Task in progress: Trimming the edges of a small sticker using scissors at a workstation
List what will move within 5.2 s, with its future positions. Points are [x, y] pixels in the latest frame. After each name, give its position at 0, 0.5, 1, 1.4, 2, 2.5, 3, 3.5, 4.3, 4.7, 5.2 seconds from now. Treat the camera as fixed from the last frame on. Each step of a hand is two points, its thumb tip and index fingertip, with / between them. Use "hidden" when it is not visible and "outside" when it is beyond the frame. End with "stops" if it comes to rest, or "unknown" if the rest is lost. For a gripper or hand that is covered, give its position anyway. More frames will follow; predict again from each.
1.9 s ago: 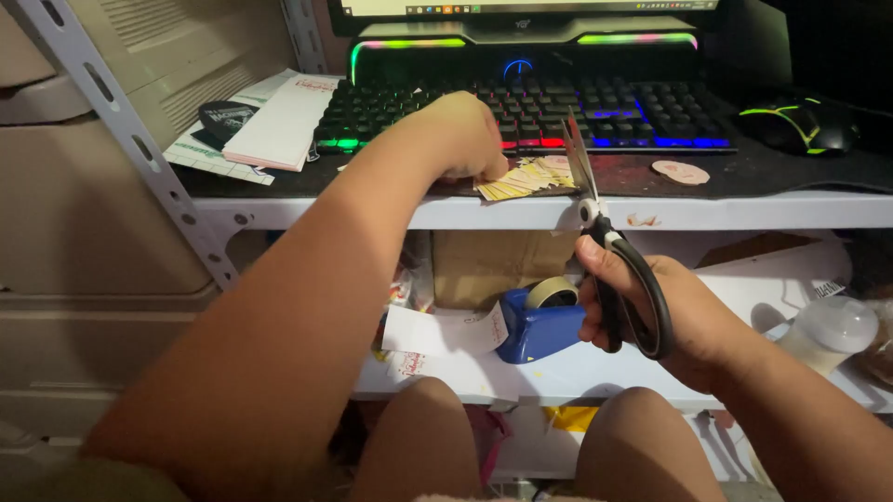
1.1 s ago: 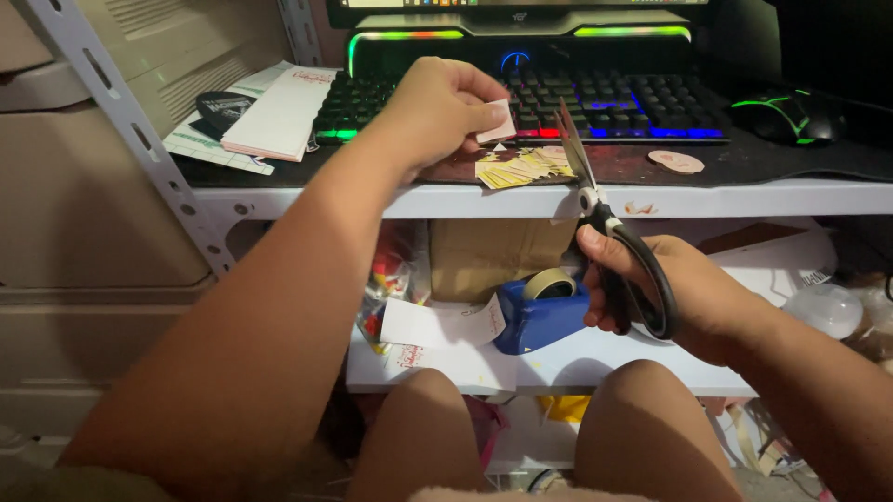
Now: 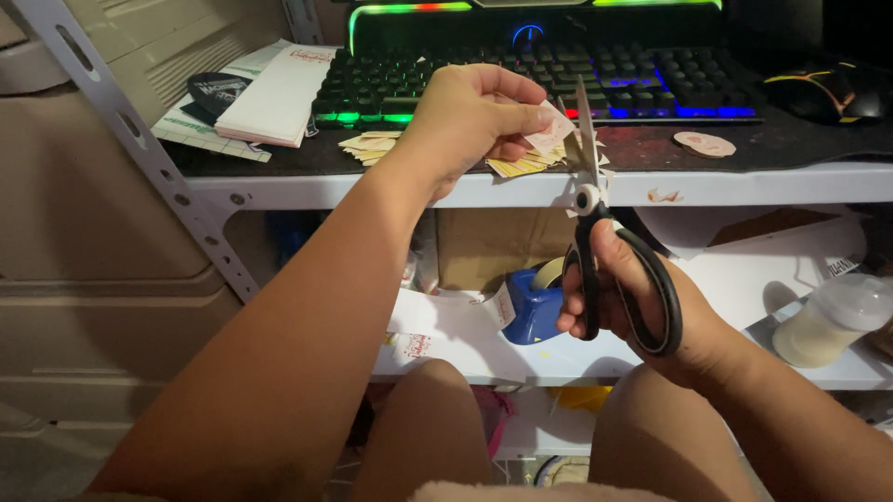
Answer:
black and white scissors: [592, 216] [581, 218] [578, 221] [599, 195] [634, 154] [628, 160] [625, 168] [617, 200] [620, 201] stops
small white sticker with pink print: [550, 127] [547, 134] [550, 135] [575, 102] [609, 59] [604, 68] [599, 81] [589, 122] [593, 122] stops
left hand: [555, 116]/[543, 104] [554, 125]/[543, 108] [558, 125]/[546, 111] [574, 93]/[569, 68] [608, 46]/[611, 52] [605, 52]/[617, 46] [601, 67]/[608, 61] [595, 104]/[599, 107] [597, 110]/[599, 109] [597, 108]/[603, 105] [600, 103]/[601, 101]
right hand: [606, 222]/[568, 286] [597, 227]/[562, 298] [591, 228]/[565, 303] [626, 209]/[568, 280] [677, 168]/[582, 247] [665, 172]/[589, 250] [663, 182]/[586, 269] [644, 216]/[586, 291] [658, 216]/[577, 297] [655, 216]/[584, 305] [660, 214]/[589, 303]

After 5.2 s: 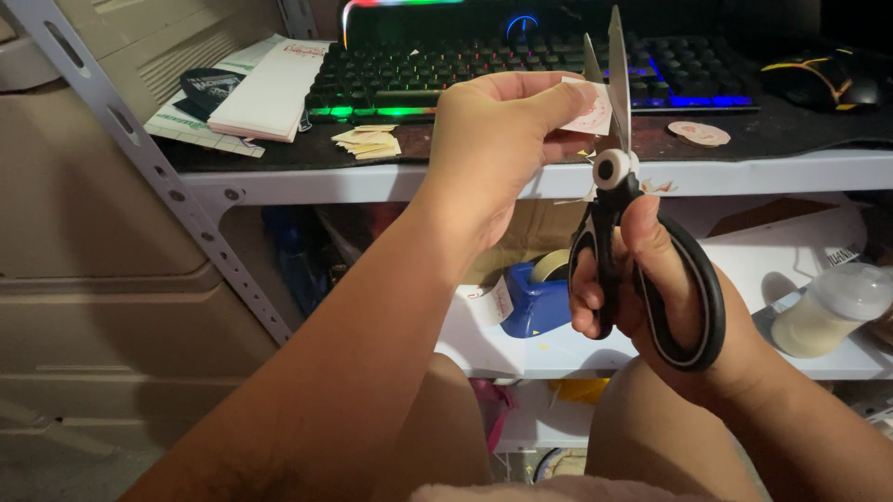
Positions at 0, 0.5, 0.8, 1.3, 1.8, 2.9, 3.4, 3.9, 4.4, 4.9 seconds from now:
black and white scissors: [614, 188] [621, 185] [622, 185] [621, 185] [622, 188] [630, 186] [632, 184] [626, 193] stops
left hand: [589, 92]/[591, 90] [595, 86]/[590, 84] [594, 82]/[584, 82] [595, 86]/[590, 83] [592, 83]/[586, 85] [602, 77]/[593, 78] [603, 71]/[594, 75] [589, 70]/[580, 76] [596, 74]/[587, 77] [598, 73]/[589, 76]
right hand: [649, 203]/[581, 294] [652, 201]/[605, 292] [654, 202]/[609, 294] [662, 194]/[599, 298] [663, 197]/[601, 303] [682, 198]/[614, 312] [681, 196]/[620, 310] [675, 208]/[620, 314] [678, 209]/[605, 318] [675, 208]/[611, 315]

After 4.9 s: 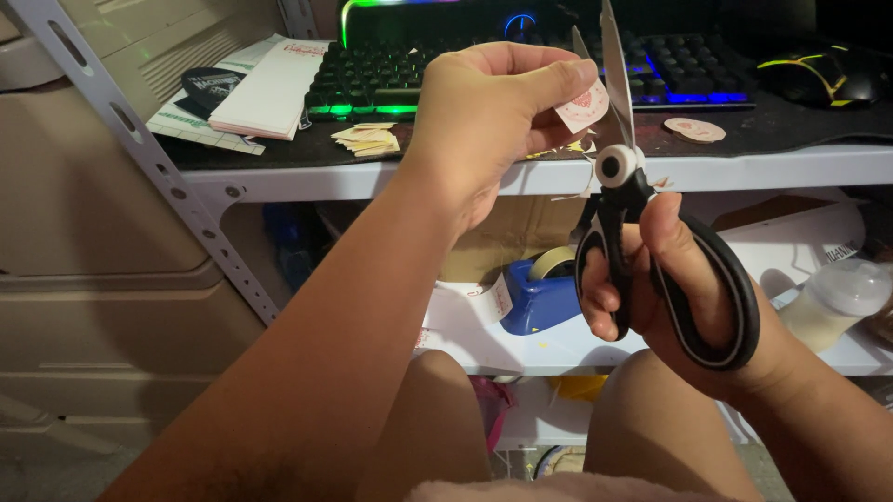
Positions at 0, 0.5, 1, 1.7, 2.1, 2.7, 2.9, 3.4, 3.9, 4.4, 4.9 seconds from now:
left hand: [592, 70]/[584, 73] [589, 61]/[583, 70] [605, 93]/[566, 71] [595, 88]/[559, 72] [599, 95]/[562, 67] [596, 93]/[558, 66] [593, 81]/[553, 60] [604, 84]/[562, 60] [602, 86]/[565, 59] [592, 76]/[559, 51] [594, 83]/[559, 50]

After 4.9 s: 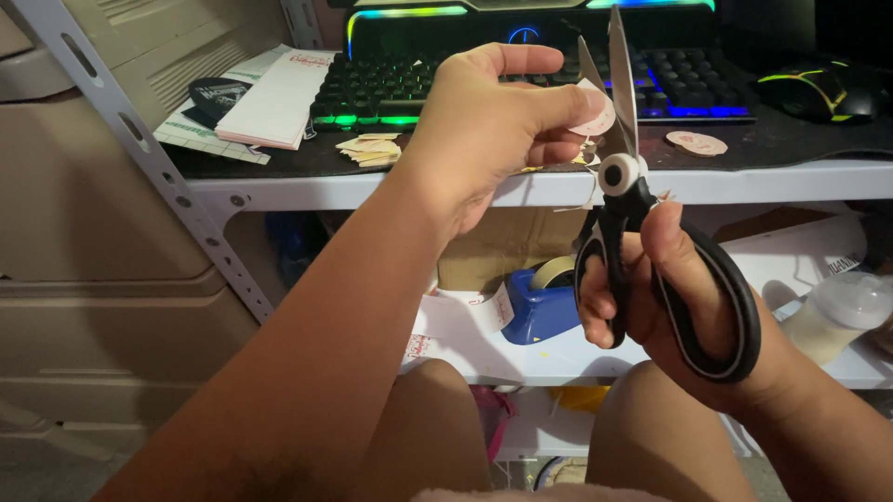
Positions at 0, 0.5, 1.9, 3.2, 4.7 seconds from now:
small white sticker with pink print: [589, 109] [583, 107] [571, 85] [582, 104] [582, 93]
left hand: [599, 99]/[563, 65] [596, 92]/[556, 62] [587, 92]/[575, 108] [602, 109]/[593, 117] [593, 99]/[590, 108]

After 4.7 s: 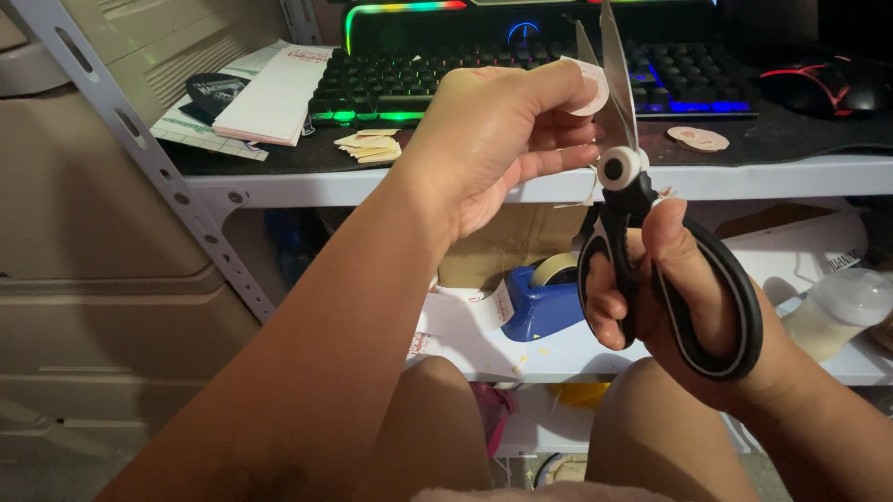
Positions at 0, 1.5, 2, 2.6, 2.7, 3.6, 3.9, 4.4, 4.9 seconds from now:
small white sticker with pink print: [582, 86] [561, 90] [561, 87] [565, 87] [563, 85] [568, 91] [568, 93] [563, 87] [560, 82]
left hand: [594, 93]/[590, 102] [567, 89]/[557, 102] [564, 86]/[562, 100] [569, 87]/[564, 102] [569, 85]/[568, 101] [575, 89]/[572, 103] [574, 94]/[573, 102] [569, 82]/[563, 97] [567, 80]/[561, 95]
right hand: [673, 205]/[614, 317] [658, 221]/[625, 325] [661, 222]/[615, 317] [658, 220]/[625, 320] [660, 218]/[613, 315] [666, 225]/[620, 321] [668, 224]/[617, 309] [661, 219]/[624, 310] [658, 213]/[625, 305]

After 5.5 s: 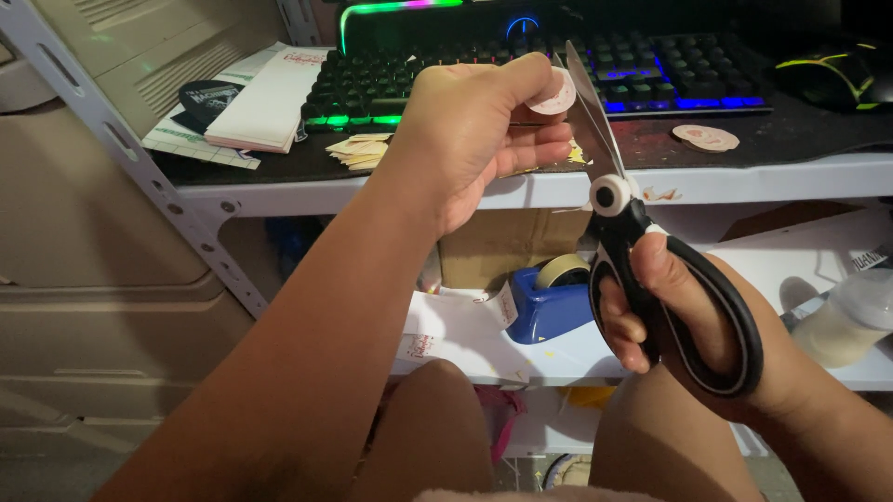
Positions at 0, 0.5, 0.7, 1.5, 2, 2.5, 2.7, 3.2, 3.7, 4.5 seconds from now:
black and white scissors: [618, 213] [624, 218] [628, 214] [637, 205] stops
small white sticker with pink print: [550, 91] [554, 89] [560, 89] [573, 89] [587, 96] [591, 97] [591, 98] [583, 100] [573, 100] [582, 98]
left hand: [558, 91]/[556, 101] [560, 88]/[562, 102] [572, 86]/[569, 98] [585, 82]/[581, 95] [599, 92]/[590, 100] [605, 93]/[594, 101] [603, 91]/[593, 105] [595, 97]/[591, 110] [585, 96]/[580, 111] [597, 95]/[589, 107]
right hand: [653, 238]/[621, 321] [659, 243]/[634, 334] [674, 236]/[639, 350] [680, 228]/[639, 330] [695, 223]/[639, 339] [697, 225]/[639, 337] [695, 224]/[637, 336] [689, 225]/[628, 328] [681, 228]/[634, 332] [690, 224]/[642, 337]

